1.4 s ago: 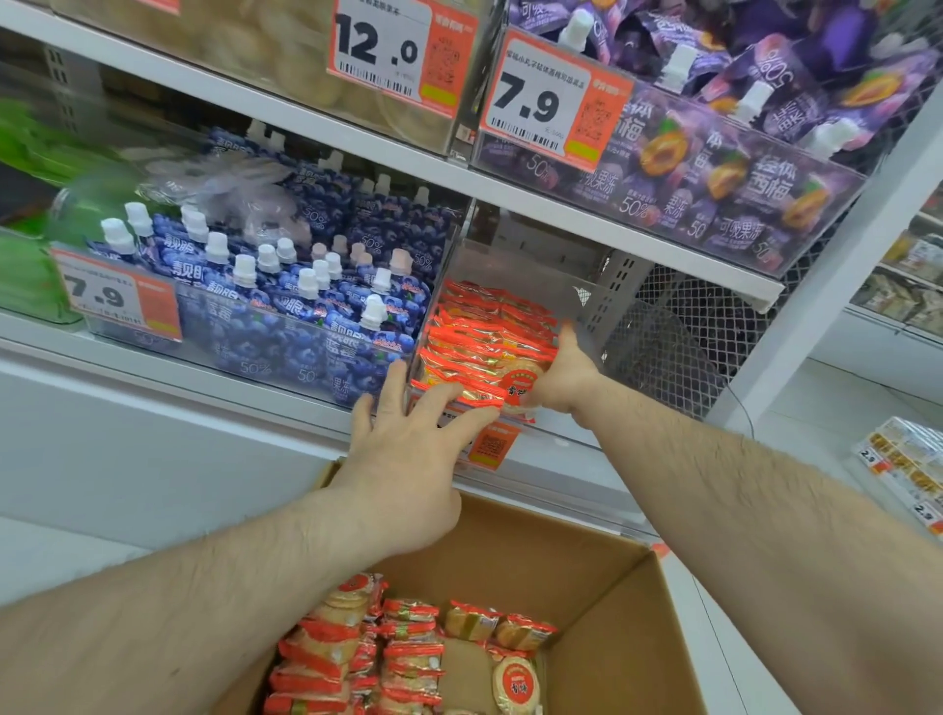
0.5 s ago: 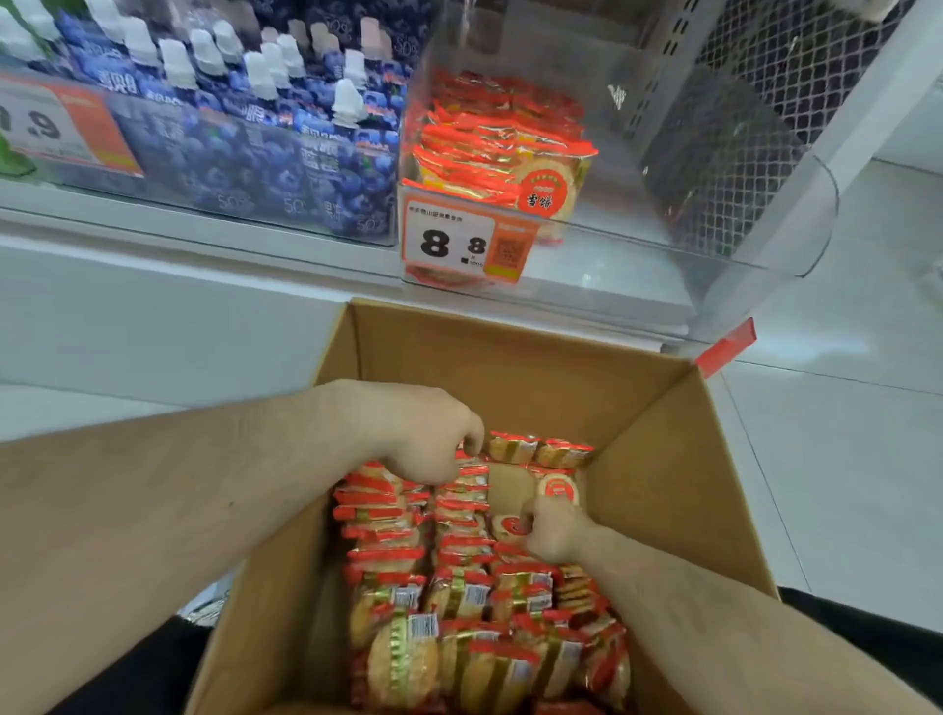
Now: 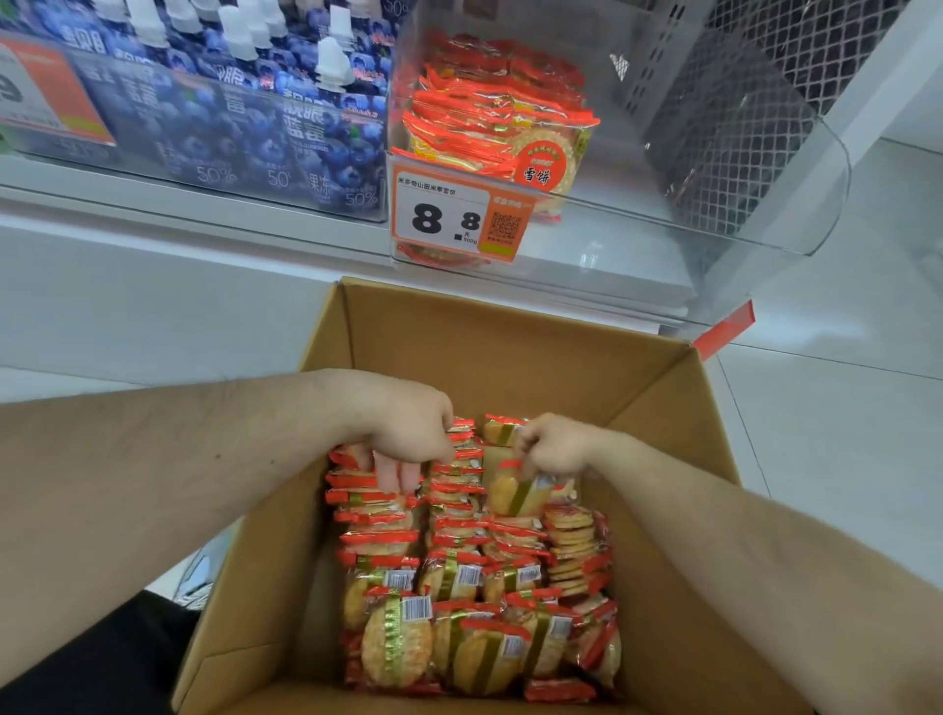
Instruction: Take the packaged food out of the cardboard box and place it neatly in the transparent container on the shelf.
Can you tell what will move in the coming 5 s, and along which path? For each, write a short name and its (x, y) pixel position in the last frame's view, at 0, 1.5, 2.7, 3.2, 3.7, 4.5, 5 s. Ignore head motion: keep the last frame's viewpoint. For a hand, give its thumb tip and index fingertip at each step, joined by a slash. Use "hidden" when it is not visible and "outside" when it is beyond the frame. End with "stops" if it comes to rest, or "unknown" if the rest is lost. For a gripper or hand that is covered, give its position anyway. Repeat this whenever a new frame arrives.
red-trimmed rice cracker packet: (517, 492) (464, 359) (524, 303) (693, 63) (551, 153) hidden hidden
red-trimmed rice cracker packet: hidden (554, 416) (551, 338) (674, 103) (546, 184) (537, 190) (537, 190)
left hand: (454, 450)/(451, 427) (447, 409)/(483, 306) (535, 363)/(596, 166) (470, 233)/(515, 125) (451, 251)/(488, 132) (483, 350)/(524, 317) unknown
right hand: (522, 479)/(521, 470) (590, 437)/(591, 420) (587, 345)/(627, 212) (672, 150)/(711, 56) (552, 204)/(608, 78) (594, 178)/(592, 125) (483, 639)/(497, 610)

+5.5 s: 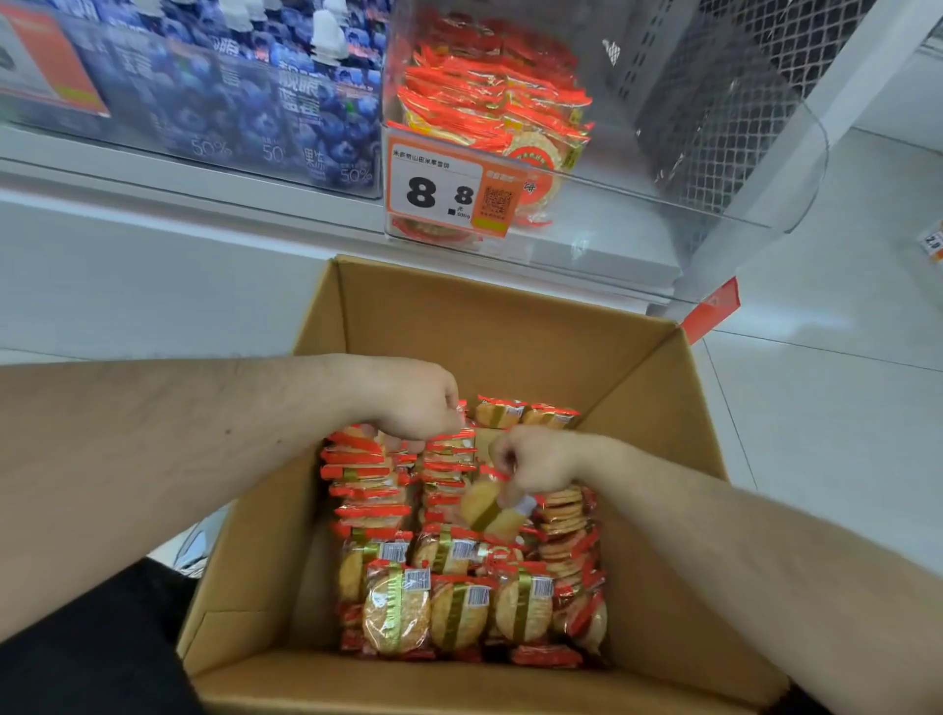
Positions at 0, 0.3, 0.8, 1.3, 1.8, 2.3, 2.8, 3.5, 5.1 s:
red-trimmed rice cracker packet: (492, 507) (456, 402) (446, 415) (452, 371) (489, 307) (514, 224) (539, 135) (536, 121) hidden
red-trimmed rice cracker packet: (522, 606) (522, 606) (519, 609) (545, 434) (555, 304) (568, 285) (567, 222) (533, 171) (532, 199)
left hand: (465, 415)/(446, 413) (465, 363)/(461, 405) (451, 404)/(471, 379) (467, 324)/(481, 333) (493, 223)/(529, 272) (543, 316)/(567, 202) (546, 246)/(538, 12) (441, 240)/(462, 110) (465, 423)/(459, 416)
right hand: (505, 506)/(513, 477) (455, 433)/(485, 410) (533, 607)/(519, 556) (575, 438)/(572, 429) (605, 358)/(595, 354) (593, 307)/(635, 190) (564, 242)/(573, 160) (540, 196)/(560, 126) (536, 534)/(521, 516)

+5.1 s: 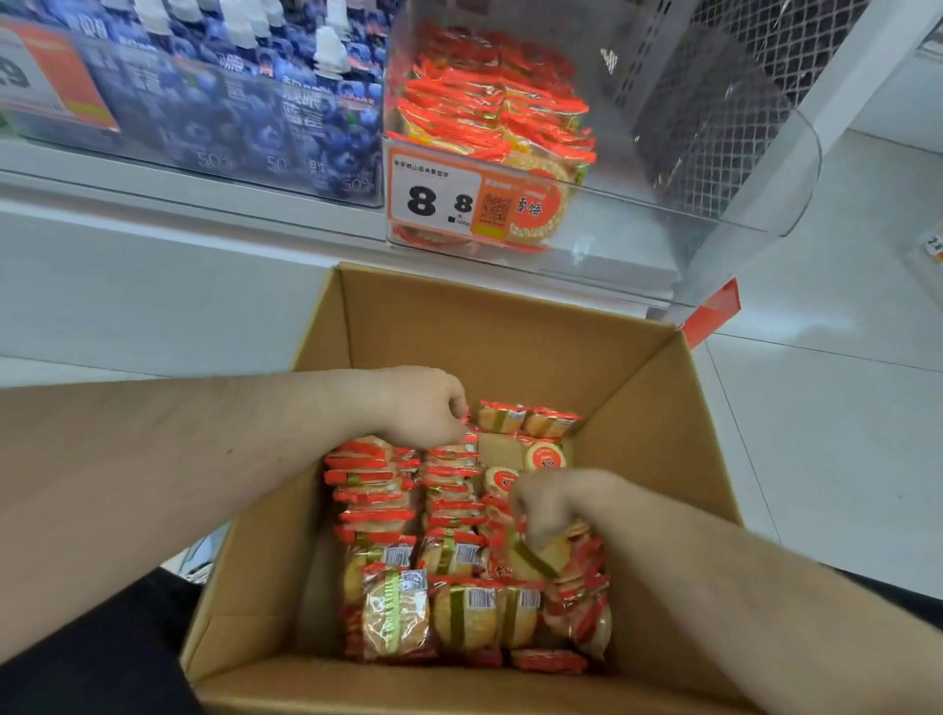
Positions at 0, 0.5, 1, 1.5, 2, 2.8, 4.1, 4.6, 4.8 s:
red-trimmed rice cracker packet: (536, 553) (445, 399) (445, 415) (455, 362) (504, 314) (658, 42) hidden hidden hidden
red-trimmed rice cracker packet: (466, 615) (466, 615) (466, 615) (572, 357) (527, 326) (641, 78) (540, 224) stops
red-trimmed rice cracker packet: (395, 613) (395, 613) (395, 613) (395, 613) (395, 613) (395, 613) (395, 613) (433, 555) (461, 415)
left hand: (468, 427)/(462, 420) (437, 391)/(441, 391) (442, 393)/(452, 375) (443, 332)/(467, 310) (518, 328)/(525, 262) (485, 235)/(479, 49) unknown
right hand: (540, 537)/(525, 519) (484, 426)/(476, 391) (504, 606)/(495, 588) (609, 395)/(623, 386) (569, 409)/(558, 385) (667, 104)/(676, 14) (460, 540)/(464, 527) (452, 554)/(441, 529) (493, 433)/(509, 413)

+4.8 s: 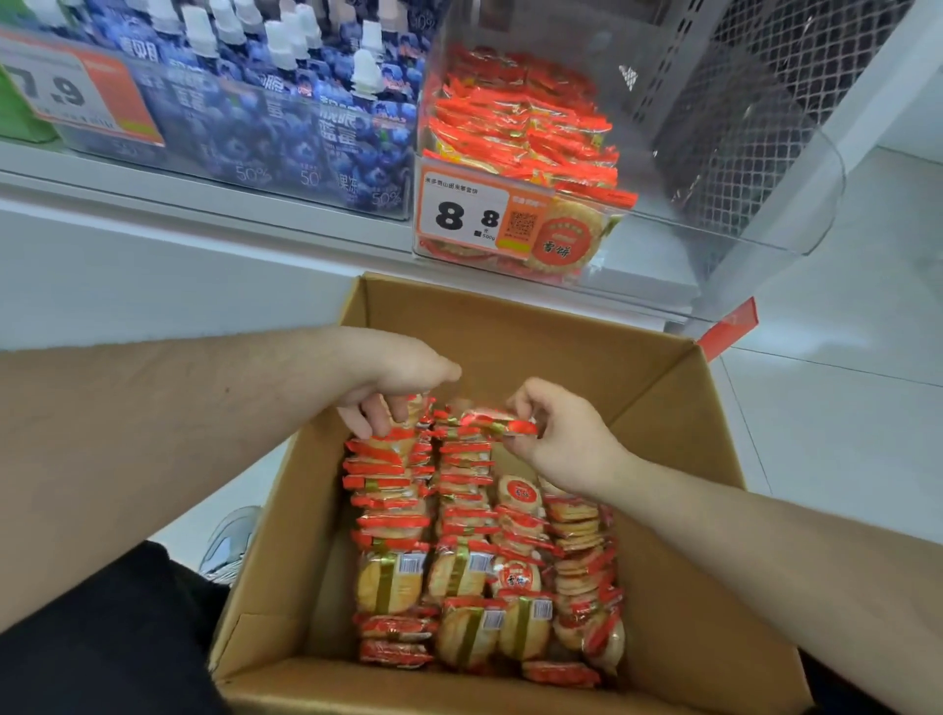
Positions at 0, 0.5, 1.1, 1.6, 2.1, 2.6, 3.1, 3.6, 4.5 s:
red-trimmed rice cracker packet: (486, 425) (456, 417) (457, 375) (508, 311) (544, 215) (743, 13) hidden hidden hidden
red-trimmed rice cracker packet: hidden hidden (505, 517) (602, 302) (550, 258) (701, 82) (619, 138) (616, 125) (616, 126)
right hand: (511, 442)/(527, 422) (498, 567)/(491, 550) (534, 508)/(536, 500) (630, 372)/(648, 363) (594, 291)/(630, 259) (698, 97)/(711, 76) (614, 150)/(627, 140) (600, 165)/(602, 154) (562, 441)/(564, 447)

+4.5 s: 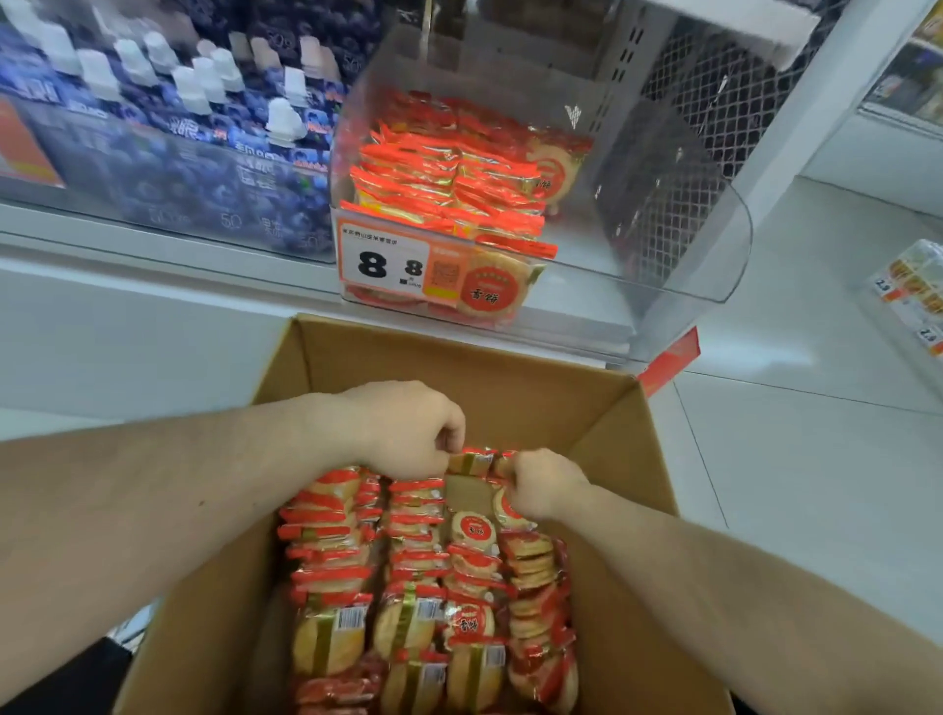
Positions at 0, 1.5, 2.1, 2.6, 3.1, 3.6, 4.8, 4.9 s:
red-trimmed rice cracker packet: hidden (432, 442) (430, 437) (424, 386) (441, 355) (437, 338) (422, 446) (427, 443)
red-trimmed rice cracker packet: hidden hidden (522, 454) (573, 406) (590, 328) (596, 306) (532, 490) (526, 486)
left hand: (449, 456)/(462, 460) (425, 459)/(429, 425) (399, 424)/(445, 417) (424, 382)/(456, 338) (422, 374)/(457, 275) (435, 338)/(464, 246) (494, 401)/(486, 365) (498, 398)/(484, 387)
right hand: (511, 480)/(514, 486) (488, 576)/(511, 569) (545, 463)/(530, 458) (601, 413)/(581, 349) (613, 341)/(628, 258) (613, 327)/(624, 250) (499, 450)/(488, 352) (484, 447)/(482, 340)

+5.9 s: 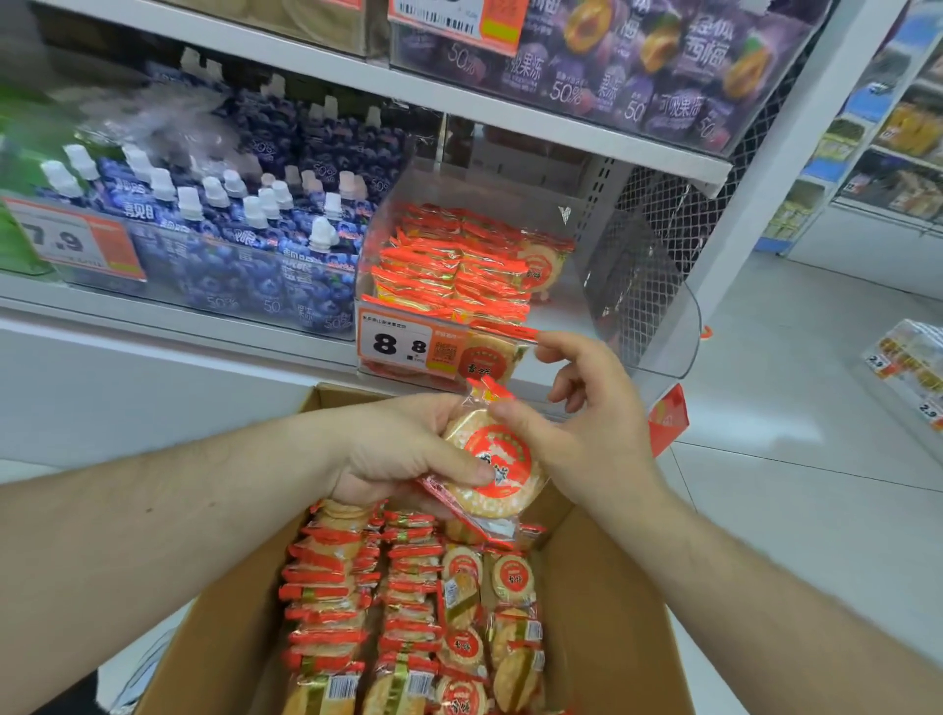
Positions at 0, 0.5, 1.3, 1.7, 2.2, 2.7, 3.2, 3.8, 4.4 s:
red-trimmed rice cracker packet: (460, 479) (555, 333) (548, 266) (547, 267) hidden hidden hidden hidden hidden
red-trimmed rice cracker packet: (494, 461) (542, 353) (541, 282) stops
red-trimmed rice cracker packet: hidden hidden hidden hidden hidden hidden (499, 584) (428, 531) (411, 532)
left hand: (502, 475)/(514, 429) (507, 374)/(504, 322) (479, 344)/(476, 335) (477, 343)/(479, 331) (489, 372)/(504, 360) (434, 526)/(448, 525) (427, 532)/(441, 526) (429, 524)/(437, 491) (432, 507)/(411, 474)
right hand: (491, 403)/(531, 339) (544, 380)/(557, 333) (532, 296)/(551, 291) (531, 307)/(539, 295) (574, 273)/(571, 252) (494, 572)/(493, 579) (508, 575)/(502, 577) (497, 493)/(486, 473) (510, 665)/(505, 655)

